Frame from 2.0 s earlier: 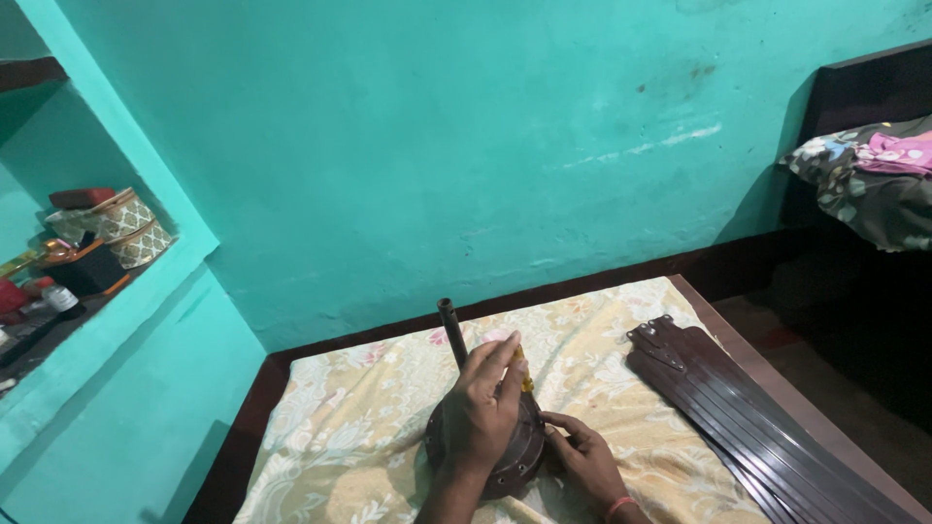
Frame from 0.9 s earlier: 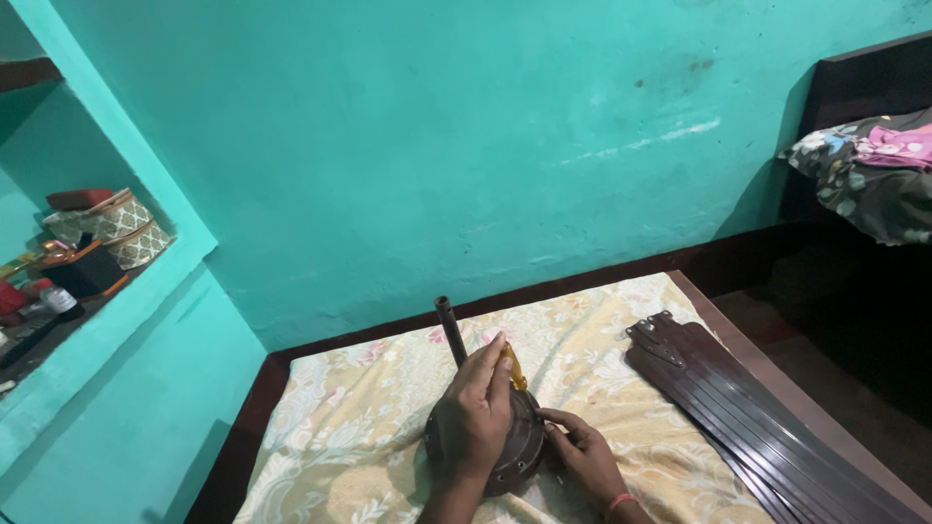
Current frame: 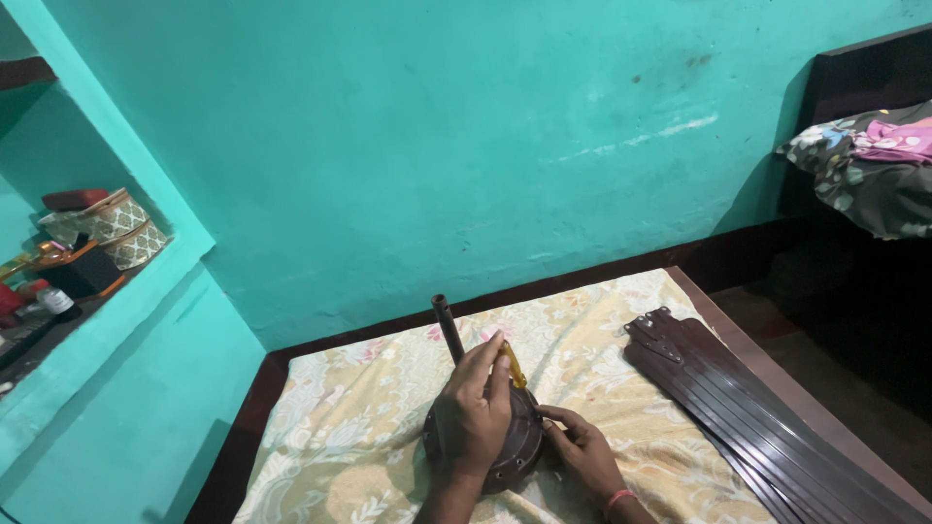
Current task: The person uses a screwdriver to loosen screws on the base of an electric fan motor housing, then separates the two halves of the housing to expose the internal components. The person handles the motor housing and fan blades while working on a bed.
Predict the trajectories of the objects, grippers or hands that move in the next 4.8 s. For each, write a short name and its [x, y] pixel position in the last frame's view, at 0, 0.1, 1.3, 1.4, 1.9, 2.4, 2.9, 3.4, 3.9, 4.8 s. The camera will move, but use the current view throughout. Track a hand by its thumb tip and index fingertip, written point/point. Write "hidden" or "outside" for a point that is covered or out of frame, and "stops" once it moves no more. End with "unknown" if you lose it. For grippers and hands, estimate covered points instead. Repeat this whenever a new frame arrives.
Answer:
yellow-handled screwdriver: [520, 380] [520, 380] [517, 387] [500, 399] [450, 488] [435, 483] [424, 482] [421, 481] [420, 478] [421, 472]
left hand: [501, 360]/[499, 332] [503, 361]/[500, 333] [495, 375]/[483, 350] [477, 394]/[464, 371] [405, 475]/[388, 460] [388, 490]/[382, 476] [388, 488]/[376, 477] [391, 491]/[375, 483] [393, 495]/[374, 491] [396, 492]/[374, 493]
right hand: [547, 424]/[537, 410] [547, 424]/[536, 410] [560, 427]/[558, 423] [572, 445]/[569, 443] [599, 507]/[592, 488] [484, 420]/[488, 385] [489, 421]/[488, 397] stops

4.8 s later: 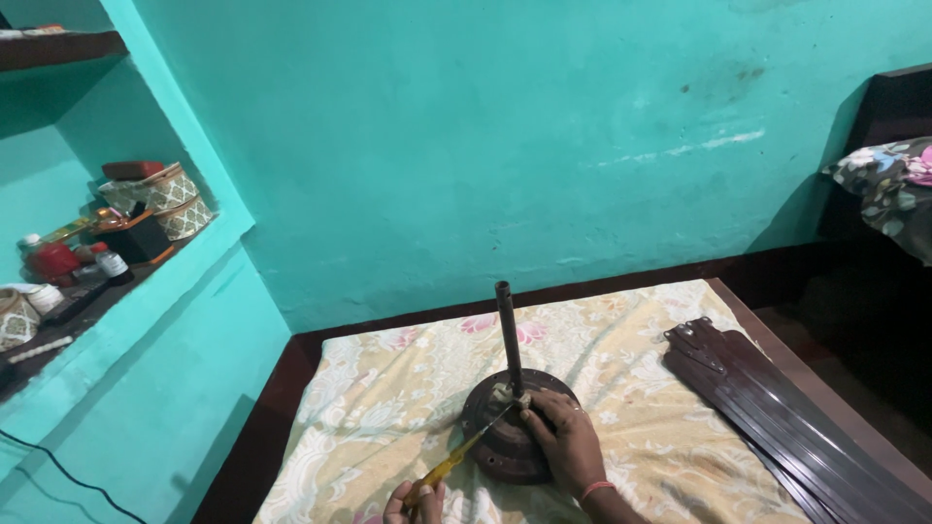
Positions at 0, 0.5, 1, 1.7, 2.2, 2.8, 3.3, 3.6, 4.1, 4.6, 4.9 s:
yellow-handled screwdriver: [450, 463] [455, 463] [459, 467] [467, 469] [469, 470] stops
left hand: [425, 480]/[402, 479] [430, 477]/[411, 478] [441, 480]/[413, 461] [444, 478]/[430, 481] [448, 487]/[426, 476] [456, 486]/[444, 475] [452, 494]/[448, 485] [450, 487]/[445, 471] [463, 486]/[450, 490] [459, 488]/[453, 475] [465, 495]/[449, 489]

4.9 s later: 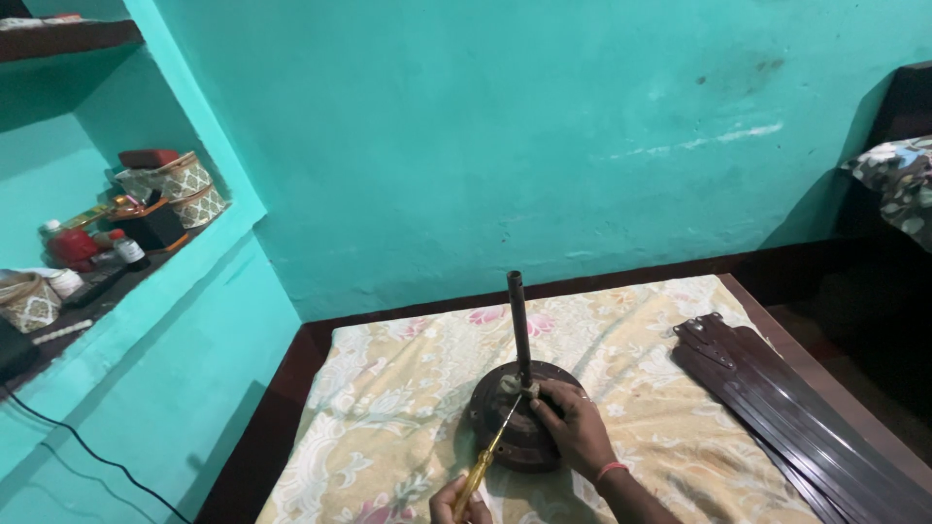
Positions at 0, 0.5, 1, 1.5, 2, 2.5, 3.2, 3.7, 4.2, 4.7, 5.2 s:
left hand: [472, 482]/[457, 476] [482, 483]/[460, 472] [486, 478]/[463, 472] [492, 487]/[468, 472] [489, 488]/[462, 479] [485, 493]/[464, 486] [487, 493]/[464, 484] [492, 494]/[475, 490] [494, 501]/[471, 489] [486, 478]/[474, 475] [482, 465]/[474, 469]

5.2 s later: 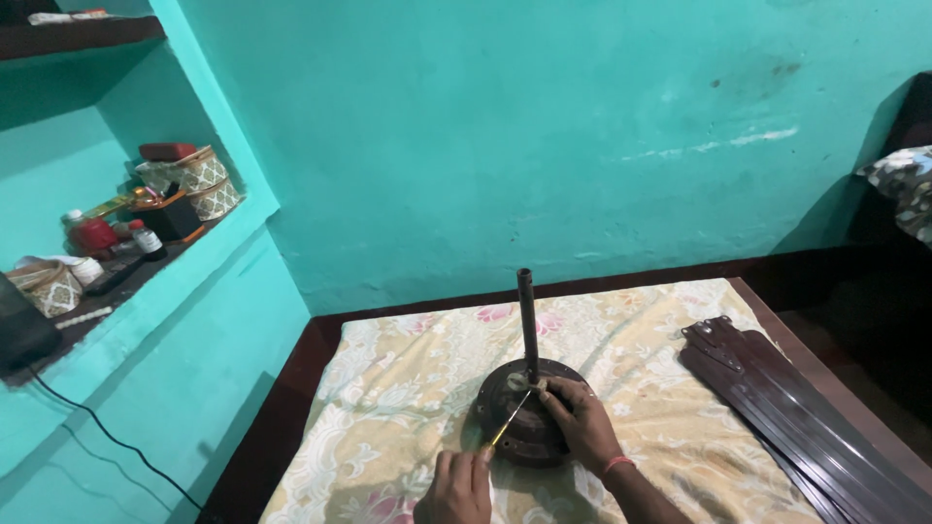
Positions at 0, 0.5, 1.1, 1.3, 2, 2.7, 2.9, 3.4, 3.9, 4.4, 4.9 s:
yellow-handled screwdriver: [491, 447] [487, 449] [489, 450] [490, 447] [494, 445] [494, 443] [497, 443] [494, 460] [552, 509] outside [532, 514]
small off-white ring clamp: [526, 383] [526, 383] [526, 383] [526, 383] [526, 383] [525, 382] [525, 383] [525, 392] [599, 449] [666, 503] hidden
left hand: [488, 457]/[480, 461] [495, 456]/[478, 451] [494, 457]/[481, 451] [492, 452]/[485, 452] [496, 451]/[486, 458] [496, 452]/[484, 456] [497, 453]/[482, 451] [497, 472]/[485, 468] [532, 502]/[519, 499] [512, 515]/[504, 505] [500, 518]/[498, 503]
right hand: [544, 395]/[540, 385] [544, 395]/[539, 384] [543, 395]/[540, 383] [543, 395]/[540, 385] [544, 394]/[544, 383] [543, 393]/[543, 378] [540, 397]/[544, 380] [545, 404]/[545, 389] [620, 464]/[617, 434] [676, 510]/[672, 488] [641, 459]/[634, 440]

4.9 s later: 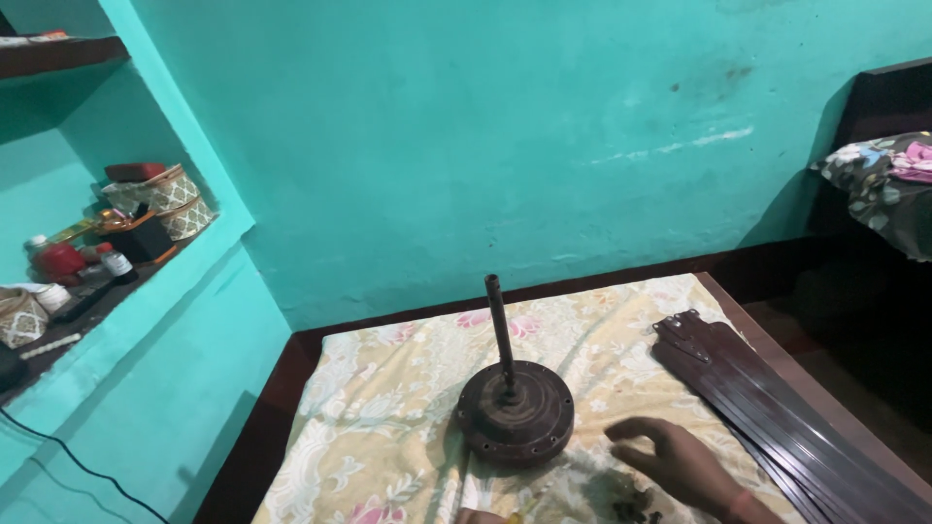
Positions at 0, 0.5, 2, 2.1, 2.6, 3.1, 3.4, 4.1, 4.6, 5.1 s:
yellow-handled screwdriver: [515, 518] [480, 491] [475, 464] stops
left hand: outside/[481, 510] [476, 506]/[468, 483] [494, 383]/[497, 366] [493, 377]/[497, 363] [500, 374]/[503, 368] [500, 376]/[508, 369] [500, 378]/[508, 369] [495, 377]/[499, 368] stops
right hand: [614, 457]/[608, 439] [519, 382]/[520, 379] [518, 378]/[505, 366] [520, 375]/[508, 367] [521, 368]/[507, 366] [522, 366]/[512, 371] [522, 369]/[511, 365] [523, 375]/[515, 365] [522, 372]/[516, 366] [528, 373]/[518, 373]

